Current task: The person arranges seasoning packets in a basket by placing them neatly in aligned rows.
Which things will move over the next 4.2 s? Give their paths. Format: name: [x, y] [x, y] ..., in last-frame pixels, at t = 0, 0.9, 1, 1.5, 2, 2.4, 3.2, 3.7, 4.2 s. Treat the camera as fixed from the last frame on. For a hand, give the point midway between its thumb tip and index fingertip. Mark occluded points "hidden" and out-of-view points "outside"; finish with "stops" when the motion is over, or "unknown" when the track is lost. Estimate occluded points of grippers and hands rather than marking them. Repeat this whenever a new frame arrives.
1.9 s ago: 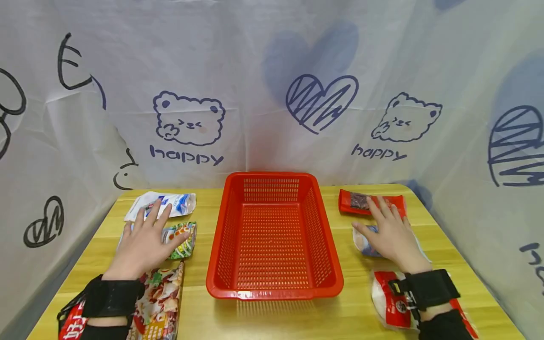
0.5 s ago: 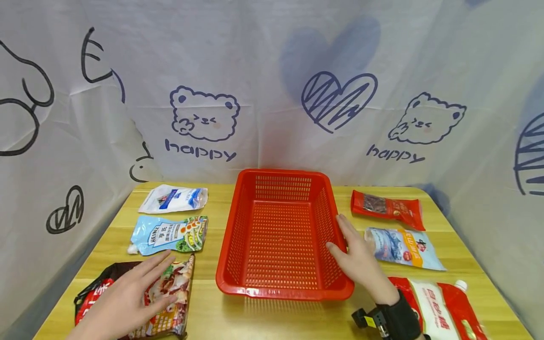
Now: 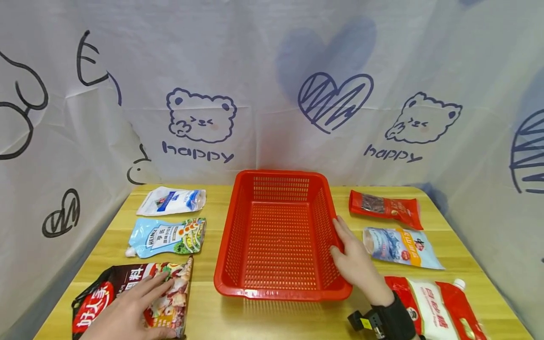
dark brown fish seasoning packet: [134, 297] [134, 299] [134, 299] [131, 301] [120, 292] [137, 262] [190, 216] [220, 212] [235, 210]
left hand: [182, 298] [187, 303] [188, 303] [188, 299] [170, 284] [174, 253] [219, 214] [248, 215] [266, 219]
right hand: [328, 227] [328, 227] [328, 227] [328, 228] [327, 227] [328, 226] [328, 224] [317, 199] [291, 188]

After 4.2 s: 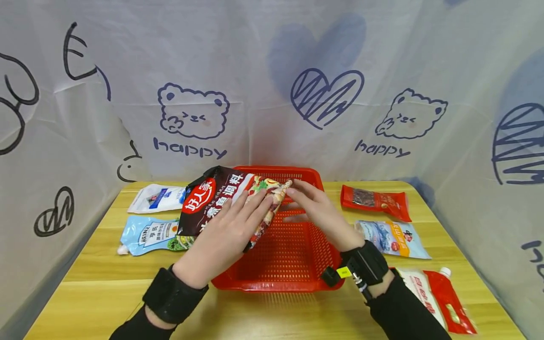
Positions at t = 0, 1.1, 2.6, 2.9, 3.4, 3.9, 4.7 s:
dark brown fish seasoning packet: [230, 202] [254, 197] [262, 186] [260, 186] [263, 186] [274, 186] [282, 203]
left hand: [260, 214] [256, 214] [242, 196] [239, 195] [239, 193] [248, 194] [252, 202]
right hand: [285, 184] [293, 180] [306, 191] [307, 192] [312, 188] [315, 174] [307, 188]

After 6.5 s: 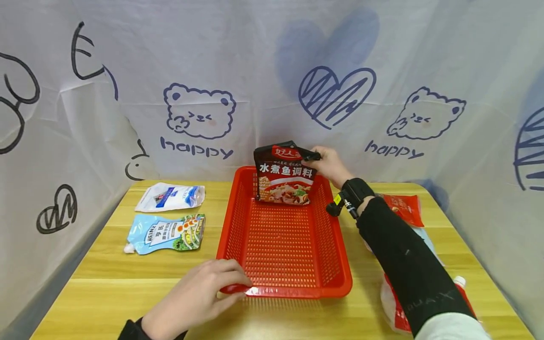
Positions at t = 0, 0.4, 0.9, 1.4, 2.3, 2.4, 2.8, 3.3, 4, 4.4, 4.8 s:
red and white spouted sugar pouch: [397, 306] [397, 306] [397, 306] [397, 306] [397, 306] [397, 306] [397, 306] [397, 306] [397, 306] [442, 312] [441, 312]
right hand: [302, 163] [299, 160] [299, 157] [309, 150] [363, 147] [370, 155] [378, 178] [385, 221] [392, 276] [397, 287] [396, 287]

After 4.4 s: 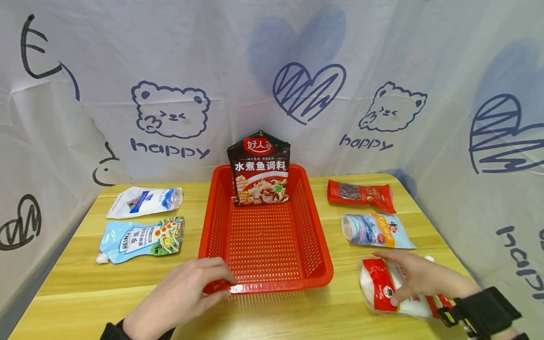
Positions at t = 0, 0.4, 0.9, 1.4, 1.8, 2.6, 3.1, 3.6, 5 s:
red and white spouted sugar pouch: [408, 288] [407, 287] [398, 273] [387, 247] [374, 225] [316, 202] [284, 209] [271, 210] [251, 206]
right hand: [373, 271] [372, 272] [368, 257] [362, 232] [353, 211] [305, 187] [277, 194] [257, 202] [297, 172]

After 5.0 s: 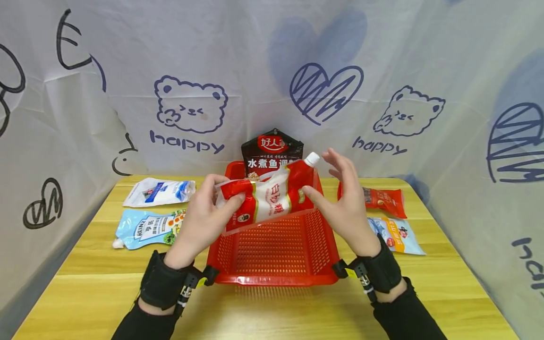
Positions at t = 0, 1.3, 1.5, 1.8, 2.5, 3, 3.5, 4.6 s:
red and white spouted sugar pouch: [269, 196] [273, 212] [273, 212] [275, 212] [275, 212] [279, 200] [276, 202] [273, 216]
left hand: [238, 189] [238, 191] [248, 194] [261, 196] [263, 197] [259, 192] stops
right hand: [311, 169] [296, 200] [296, 199] [295, 200] [296, 194] [294, 198] [289, 200] [289, 196]

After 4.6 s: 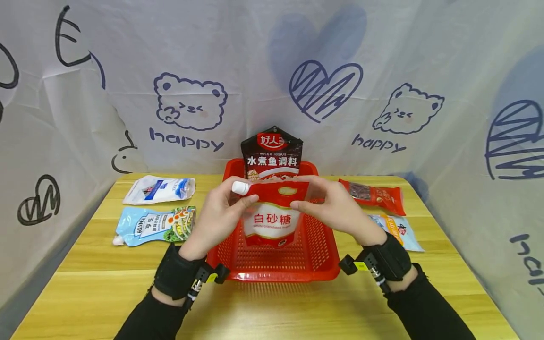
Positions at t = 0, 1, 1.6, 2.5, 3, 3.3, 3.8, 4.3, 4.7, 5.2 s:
red and white spouted sugar pouch: [273, 212] [269, 197] [273, 183] stops
left hand: [257, 193] [240, 191] [274, 249] [273, 272] stops
right hand: [288, 194] [273, 176] [277, 165] [279, 161] [280, 157] [279, 163] [286, 158] [340, 149] [362, 174] [365, 193]

